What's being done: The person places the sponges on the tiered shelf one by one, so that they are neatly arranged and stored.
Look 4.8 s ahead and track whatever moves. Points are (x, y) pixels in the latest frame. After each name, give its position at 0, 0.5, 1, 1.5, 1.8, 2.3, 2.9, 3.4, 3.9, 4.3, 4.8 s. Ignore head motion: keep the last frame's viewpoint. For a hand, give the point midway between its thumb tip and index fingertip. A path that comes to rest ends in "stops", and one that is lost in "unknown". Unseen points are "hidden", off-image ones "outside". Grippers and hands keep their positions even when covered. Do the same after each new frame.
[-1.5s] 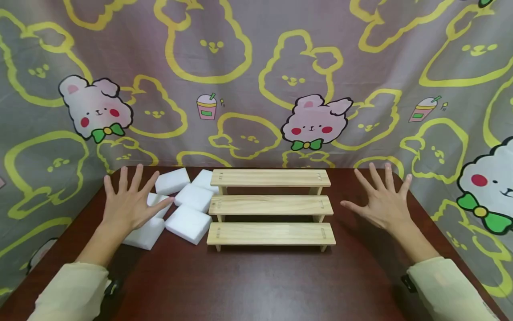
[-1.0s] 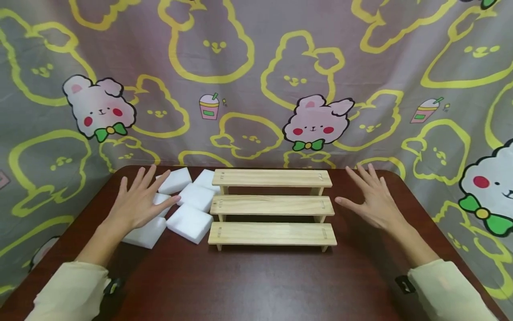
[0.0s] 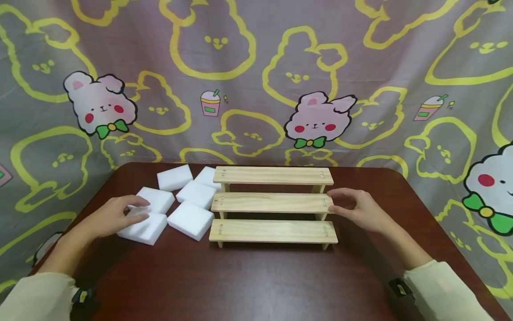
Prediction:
white rectangular sponge: (143, 228) (142, 227) (147, 219) (147, 221) (147, 222) (144, 215) (145, 208) (157, 190) (179, 180) (190, 174) (205, 171)
left hand: (148, 213) (138, 228) (145, 221) (139, 223) (140, 223) (138, 218) (137, 210) (147, 194) (169, 185) (179, 180) (195, 176)

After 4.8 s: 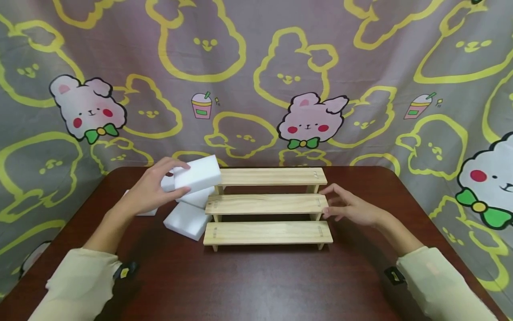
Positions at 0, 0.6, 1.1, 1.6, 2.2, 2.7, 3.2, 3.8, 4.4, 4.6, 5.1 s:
white rectangular sponge: (197, 175) (213, 174) (221, 174) (234, 172) (249, 171) (262, 171) (274, 169) (284, 168) (289, 170) (293, 170) (294, 170)
left hand: (188, 180) (204, 179) (213, 178) (225, 177) (240, 175) (254, 174) (266, 172) (276, 170) (282, 171) (284, 171) (286, 171)

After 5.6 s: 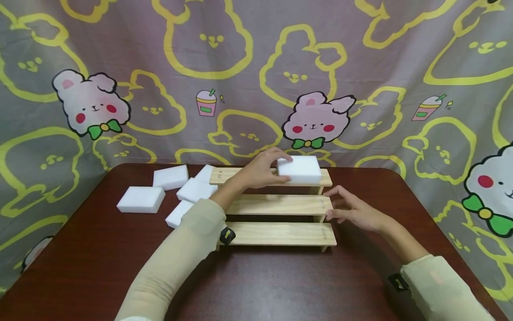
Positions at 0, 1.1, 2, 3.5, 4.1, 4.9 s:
left hand: (291, 171) (291, 172) (265, 166) (201, 176) (170, 181) (146, 187)

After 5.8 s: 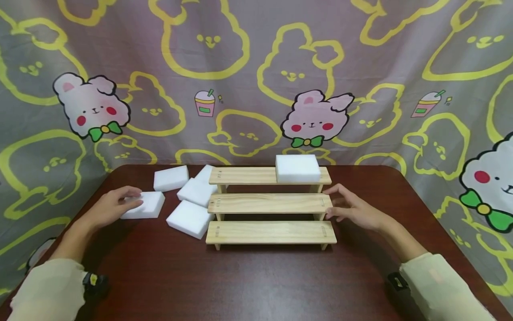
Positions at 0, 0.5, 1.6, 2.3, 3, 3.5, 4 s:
white rectangular sponge: (143, 205) (142, 205) (139, 207) (135, 209) (140, 202) (151, 194) (159, 182)
left hand: (141, 198) (142, 200) (133, 209) (130, 213) (134, 206) (144, 196) (150, 188)

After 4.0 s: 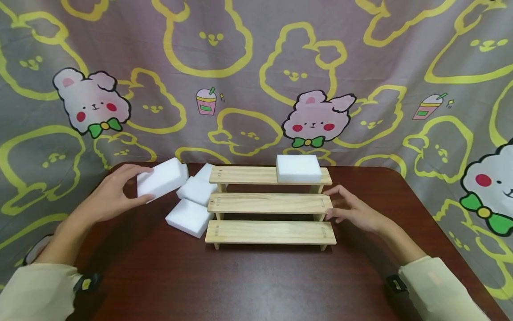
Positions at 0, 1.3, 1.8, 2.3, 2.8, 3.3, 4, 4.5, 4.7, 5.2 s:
white rectangular sponge: (160, 180) (209, 169) (219, 168) (227, 166) (233, 166) (237, 166) (242, 166) (246, 167) stops
left hand: (150, 186) (198, 173) (211, 171) (217, 169) (223, 169) (229, 168) (234, 168) (237, 169) stops

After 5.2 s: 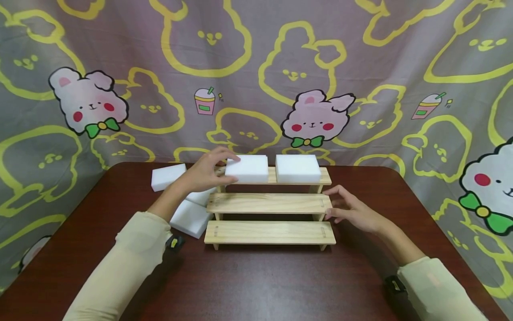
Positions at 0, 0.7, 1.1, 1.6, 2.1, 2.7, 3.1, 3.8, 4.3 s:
left hand: (238, 170) (238, 170) (238, 170) (237, 168) (223, 168) (199, 171) (185, 173) (173, 177) (168, 183)

